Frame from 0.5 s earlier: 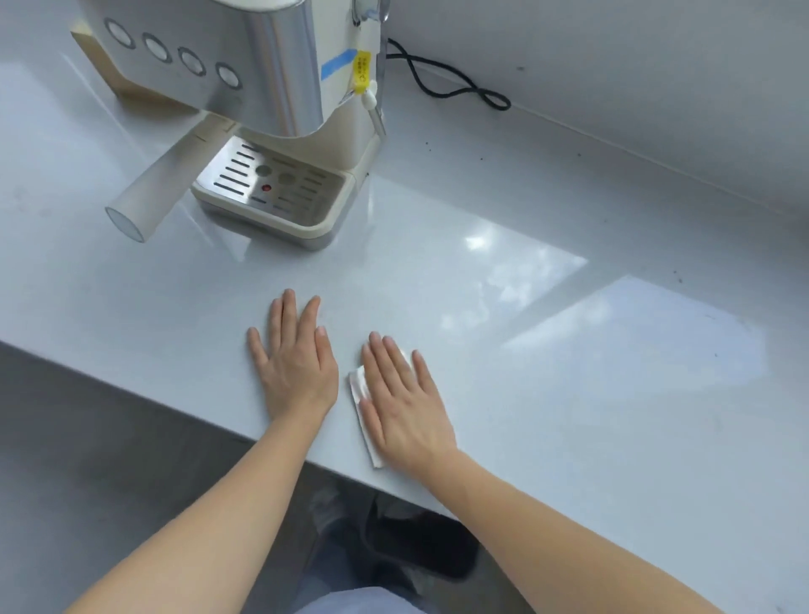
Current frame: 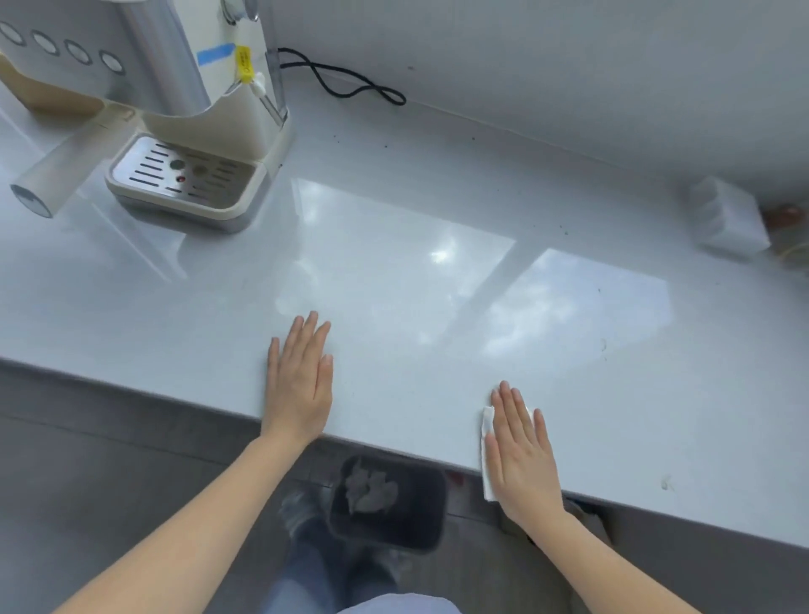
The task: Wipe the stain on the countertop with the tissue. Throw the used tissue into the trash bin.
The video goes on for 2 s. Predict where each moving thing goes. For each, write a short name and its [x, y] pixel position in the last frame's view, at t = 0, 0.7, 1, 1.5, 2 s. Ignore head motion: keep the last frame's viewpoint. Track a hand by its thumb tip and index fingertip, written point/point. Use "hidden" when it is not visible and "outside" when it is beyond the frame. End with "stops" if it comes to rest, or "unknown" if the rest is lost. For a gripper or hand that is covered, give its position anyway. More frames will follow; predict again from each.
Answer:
white paper tissue: [496, 451] [460, 461] [444, 478] [441, 533] [394, 505]
left hand: [322, 354]/[325, 321] [499, 497]/[449, 419] [439, 463]/[442, 463] [442, 524]/[450, 533] [392, 522]/[393, 517]
right hand: [493, 432]/[499, 393] [473, 417]/[447, 431] [461, 451]/[466, 457] [446, 540]/[439, 550] [400, 523]/[410, 515]

